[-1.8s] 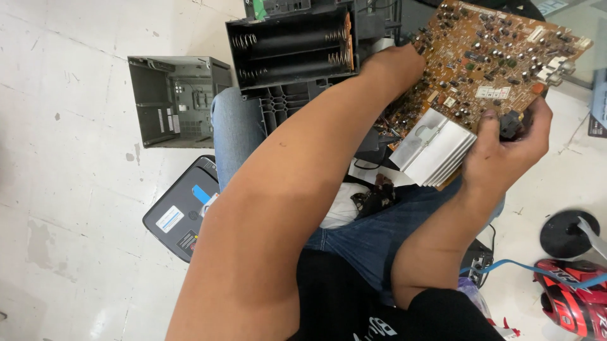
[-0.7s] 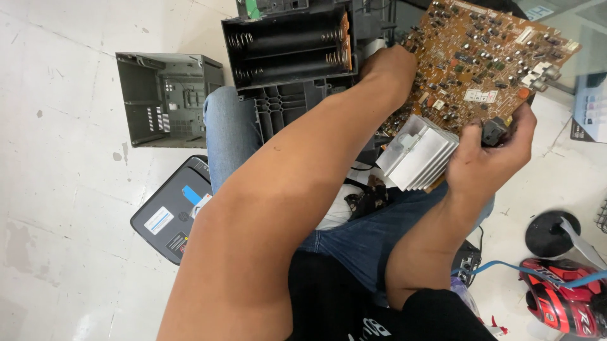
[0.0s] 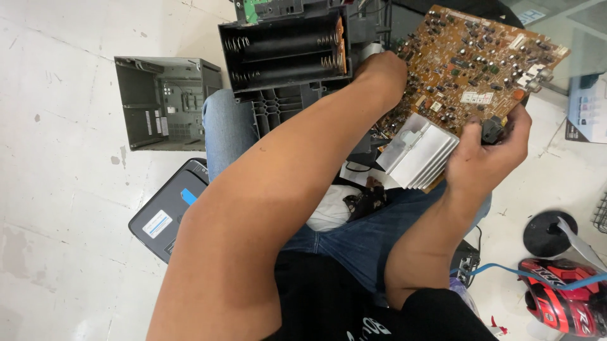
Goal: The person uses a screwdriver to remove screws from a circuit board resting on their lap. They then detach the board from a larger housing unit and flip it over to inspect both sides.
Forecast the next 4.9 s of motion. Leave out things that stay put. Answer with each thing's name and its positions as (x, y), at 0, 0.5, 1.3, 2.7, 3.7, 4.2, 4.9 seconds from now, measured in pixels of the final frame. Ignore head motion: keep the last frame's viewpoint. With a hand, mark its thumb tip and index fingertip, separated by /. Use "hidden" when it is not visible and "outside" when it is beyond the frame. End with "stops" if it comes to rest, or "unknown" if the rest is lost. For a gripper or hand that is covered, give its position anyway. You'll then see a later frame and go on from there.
brown and green circuit board with heatsink: (463, 83) (483, 75) (515, 101) (515, 76) (505, 75) (545, 80) (526, 113)
black plastic housing with battery compartment: (299, 68) (299, 55) (310, 47) (320, 51) (323, 50) (319, 52) outside
left hand: (379, 89)/(375, 93) (386, 100)/(405, 96) (370, 99)/(380, 118) (376, 108)/(390, 107) (391, 110)/(393, 107) (379, 112)/(391, 105) (431, 174)/(436, 147)
right hand: (479, 122)/(498, 100) (490, 122)/(513, 106) (513, 171)/(555, 177) (491, 148)/(538, 146) (484, 140)/(533, 127) (534, 159)/(582, 147) (537, 166)/(565, 148)

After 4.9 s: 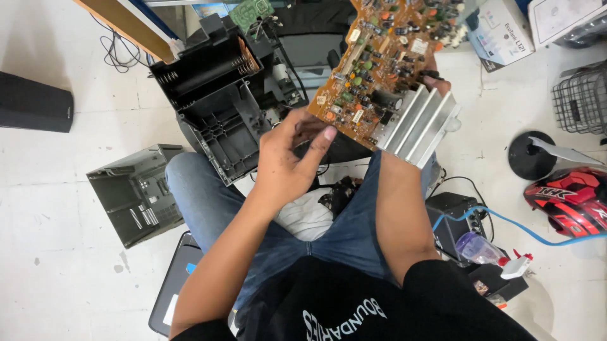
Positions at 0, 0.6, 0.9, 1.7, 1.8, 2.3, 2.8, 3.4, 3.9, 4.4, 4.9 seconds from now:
brown and green circuit board with heatsink: (389, 62) (326, 116) (281, 140) (275, 168) (276, 169) (288, 171) (286, 190) (261, 173) (235, 188) (246, 150) (258, 146)
left hand: (330, 131)/(324, 111) (265, 204)/(269, 190) (222, 206)/(232, 215) (199, 252)/(187, 255) (207, 253)/(194, 256) (245, 294)/(235, 277) outside/(248, 295) (250, 323)/(223, 273) (220, 310)/(202, 270) (212, 260)/(203, 238) (224, 233)/(220, 216)
right hand: (439, 96)/(449, 74) (404, 142)/(405, 113) (388, 185)/(378, 149) (366, 197)/(359, 161) (362, 195)/(358, 159) (359, 161)/(345, 145) (363, 164)/(350, 146) (376, 178)/(367, 160) (350, 174)/(339, 148) (340, 163)/(337, 132) (345, 194)/(345, 154)

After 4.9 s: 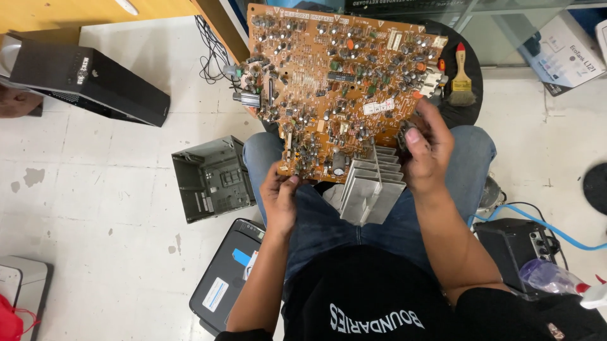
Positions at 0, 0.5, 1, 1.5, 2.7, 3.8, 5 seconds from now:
brown and green circuit board with heatsink: (340, 93) (338, 98) (344, 104) (354, 101) (371, 161) (396, 144) (383, 129)
left hand: (295, 177)/(293, 163) (292, 195)/(279, 177) (307, 208)/(297, 191) (311, 201)/(302, 186) (346, 159)/(340, 145) (289, 157)/(286, 146) (301, 142)/(290, 130)
right hand: (414, 132)/(415, 101) (418, 137)/(414, 105) (435, 126)/(422, 103) (430, 123)/(427, 102) (402, 124)/(385, 125) (467, 140)/(455, 132) (431, 137)/(431, 129)

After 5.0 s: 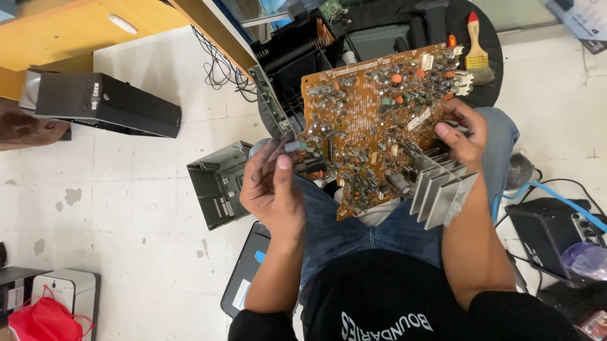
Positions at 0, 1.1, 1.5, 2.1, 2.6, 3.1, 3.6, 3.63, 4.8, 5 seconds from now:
brown and green circuit board with heatsink: (379, 128) (359, 126) (351, 128) (339, 135) (334, 140) (334, 139) (341, 125) (339, 125) (235, 210) (234, 215)
left hand: (284, 158)/(274, 145) (252, 150)/(242, 145) (246, 150)/(236, 148) (238, 140)/(242, 147) (238, 136)/(246, 146) (239, 140)/(245, 145) (292, 144)/(267, 136) (296, 145)/(269, 140) (242, 140)/(278, 115) (239, 139)/(271, 120)
right hand: (437, 126)/(438, 117) (415, 138)/(426, 134) (409, 140)/(420, 136) (402, 134)/(409, 132) (426, 117)/(400, 123) (418, 117)/(401, 123) (410, 127)/(402, 137) (408, 128)/(401, 137) (330, 204)/(327, 200) (329, 209)/(333, 205)

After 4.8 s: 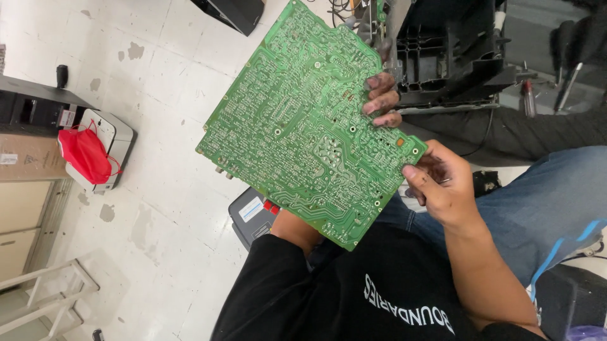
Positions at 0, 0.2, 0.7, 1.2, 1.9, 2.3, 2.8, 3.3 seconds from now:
brown and green circuit board with heatsink: (308, 128) (308, 131) (308, 134) (307, 130) (365, 87) (461, 33) (457, 15) outside
black plastic housing with battery compartment: (446, 52) (446, 52) (446, 52) (446, 52) (446, 52) (456, 46) (470, 38) (487, 27)
small clear-handled screwdriver: hidden hidden hidden hidden hidden (471, 181) (470, 177) outside
left hand: (349, 57)/(407, 45) (346, 55)/(398, 47) (319, 82)/(362, 59) (272, 116)/(293, 99) (353, 74)/(364, 76) (396, 109)/(393, 96) (404, 106)/(403, 86) (473, 38)/(469, 2)
right hand: (407, 167)/(405, 162) (408, 171)/(414, 170) (415, 175)/(419, 168) (412, 174)/(418, 165) (443, 185)/(449, 134) (507, 178)/(484, 151) (517, 124)/(532, 145) outside

